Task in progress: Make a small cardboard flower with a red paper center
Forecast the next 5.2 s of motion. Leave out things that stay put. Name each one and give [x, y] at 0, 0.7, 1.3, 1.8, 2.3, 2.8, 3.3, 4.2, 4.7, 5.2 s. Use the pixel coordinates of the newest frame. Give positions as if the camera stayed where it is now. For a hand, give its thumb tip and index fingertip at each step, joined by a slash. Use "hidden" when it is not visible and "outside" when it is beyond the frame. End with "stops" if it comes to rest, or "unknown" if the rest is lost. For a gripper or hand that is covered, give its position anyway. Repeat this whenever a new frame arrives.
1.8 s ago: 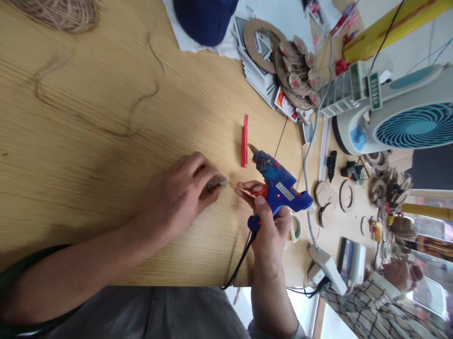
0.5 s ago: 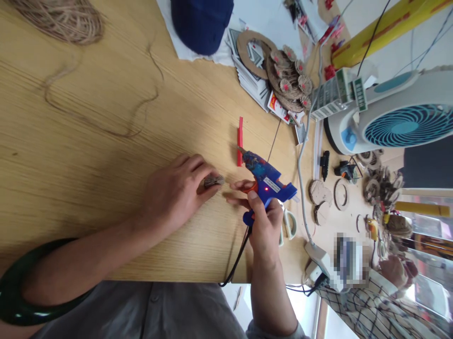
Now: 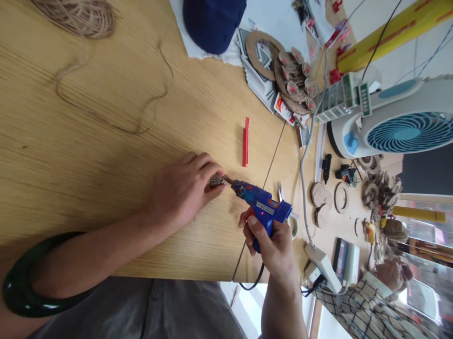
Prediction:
blue hot glue gun: [263, 206] [262, 204] [261, 203] [260, 203] [260, 205] [261, 205] [257, 202] [264, 200] [258, 198] [263, 199]
right hand: [248, 214]/[243, 225] [244, 212]/[243, 228] [244, 211]/[249, 233] [244, 213]/[250, 233] [244, 214]/[250, 234] [243, 213]/[253, 235] [240, 211]/[255, 234] [243, 212]/[257, 238] [240, 208]/[252, 229] [242, 207]/[253, 231]

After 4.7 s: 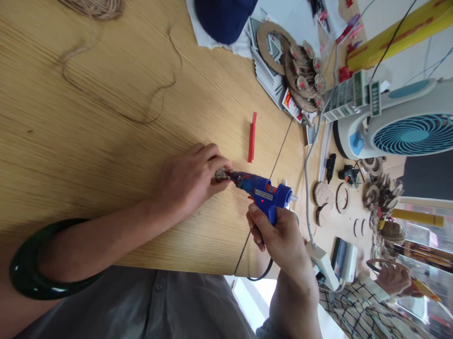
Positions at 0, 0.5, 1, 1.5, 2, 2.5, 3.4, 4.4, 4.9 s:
blue hot glue gun: [264, 194] [269, 195] [273, 198] [272, 198] [269, 195] [271, 197] [266, 192] [308, 229] [309, 249]
right hand: [246, 203]/[257, 225] [248, 203]/[258, 227] [253, 206]/[262, 231] [251, 208]/[261, 232] [251, 205]/[260, 230] [253, 205]/[262, 232] [249, 202]/[261, 227] [284, 226]/[288, 227] [298, 249]/[311, 249]

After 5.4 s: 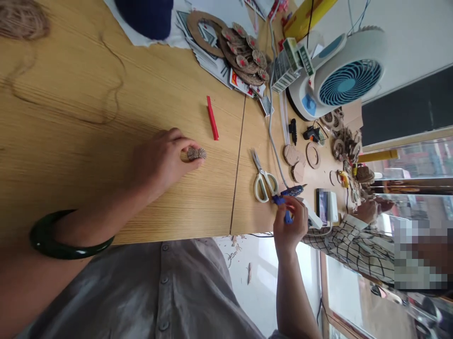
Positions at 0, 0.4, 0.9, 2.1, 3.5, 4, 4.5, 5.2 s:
left hand: [200, 155]/[197, 151] [199, 156]/[199, 150] [201, 154]/[199, 152] [205, 152]/[192, 144] [202, 154]/[196, 143] [190, 121]/[178, 109] [191, 119]/[183, 116] [195, 124]/[199, 148]
right hand: [284, 203]/[283, 198] [199, 129]/[191, 129] [176, 112]/[176, 117] [214, 127]/[195, 128] [194, 152]/[184, 147] [194, 166]/[184, 159] [187, 177]/[177, 174] [184, 174]/[181, 179]

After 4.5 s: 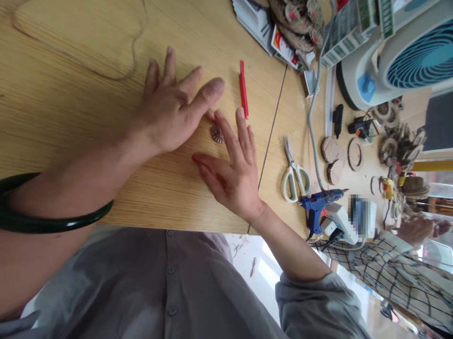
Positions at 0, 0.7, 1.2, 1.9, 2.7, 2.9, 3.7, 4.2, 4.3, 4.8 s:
small red paper circle: [195, 158] [202, 159] [242, 136] [236, 130] [230, 133] [230, 131] [236, 138] [227, 133] stops
left hand: [220, 83]/[209, 87] [223, 91]/[223, 127] [219, 98]/[224, 126] [223, 127]/[221, 130] [216, 139]/[218, 128] stops
right hand: [206, 160]/[196, 155] [203, 156]/[199, 161] [238, 133]/[241, 131] [236, 124]/[237, 118] [234, 127]/[229, 125] [233, 127]/[226, 129] [238, 135]/[235, 134] [230, 128]/[227, 130] stops

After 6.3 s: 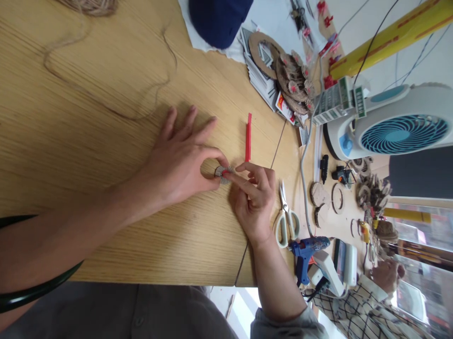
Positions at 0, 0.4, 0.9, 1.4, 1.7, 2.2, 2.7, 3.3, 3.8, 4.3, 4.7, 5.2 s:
small twine-wrapped cardboard flower disc: [223, 174] [222, 174] [224, 174] [224, 174] [224, 174] [224, 174] [226, 173] [226, 173] [222, 168] [219, 163] [216, 159] [223, 175]
left hand: [217, 177]/[221, 167] [217, 176]/[219, 166] [219, 175]/[219, 166] [218, 177]/[219, 167] [218, 176]/[220, 166] [219, 175]/[220, 165] [220, 172]/[223, 161] [276, 132]/[263, 121] [263, 203]/[278, 164] [293, 177]/[293, 160] [217, 32]/[270, 82] [250, 78]/[283, 115]
right hand: [245, 181]/[218, 175] [248, 180]/[222, 171] [252, 181]/[230, 170] [249, 181]/[228, 172] [244, 180]/[222, 175] [244, 180]/[222, 174] [253, 181]/[230, 170] [279, 177]/[271, 163] [306, 179]/[300, 166] [307, 178]/[299, 164] [257, 170]/[254, 161] [237, 184]/[240, 168]

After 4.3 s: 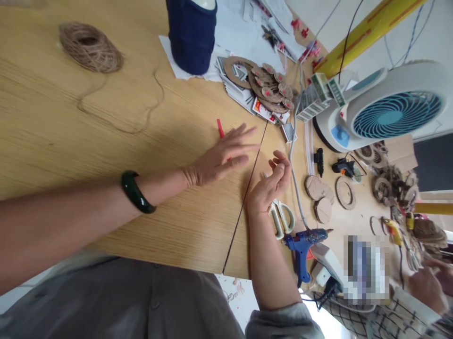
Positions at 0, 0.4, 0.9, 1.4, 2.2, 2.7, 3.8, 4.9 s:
small twine-wrapped cardboard flower disc: [199, 160] [196, 156] [205, 170] [210, 171] [216, 174] [219, 168] [198, 191] [193, 215]
small red paper circle: hidden hidden hidden hidden [216, 171] [219, 168] [197, 192] [189, 222]
left hand: [250, 158]/[265, 150] [168, 63]/[224, 88] [198, 87]/[239, 111] unknown
right hand: [283, 165]/[275, 154] [229, 160]/[228, 153] [211, 173]/[208, 157] [209, 179]/[203, 179] [222, 175]/[210, 171] [224, 173]/[212, 166] [192, 186]/[196, 196] [180, 232]/[181, 236]

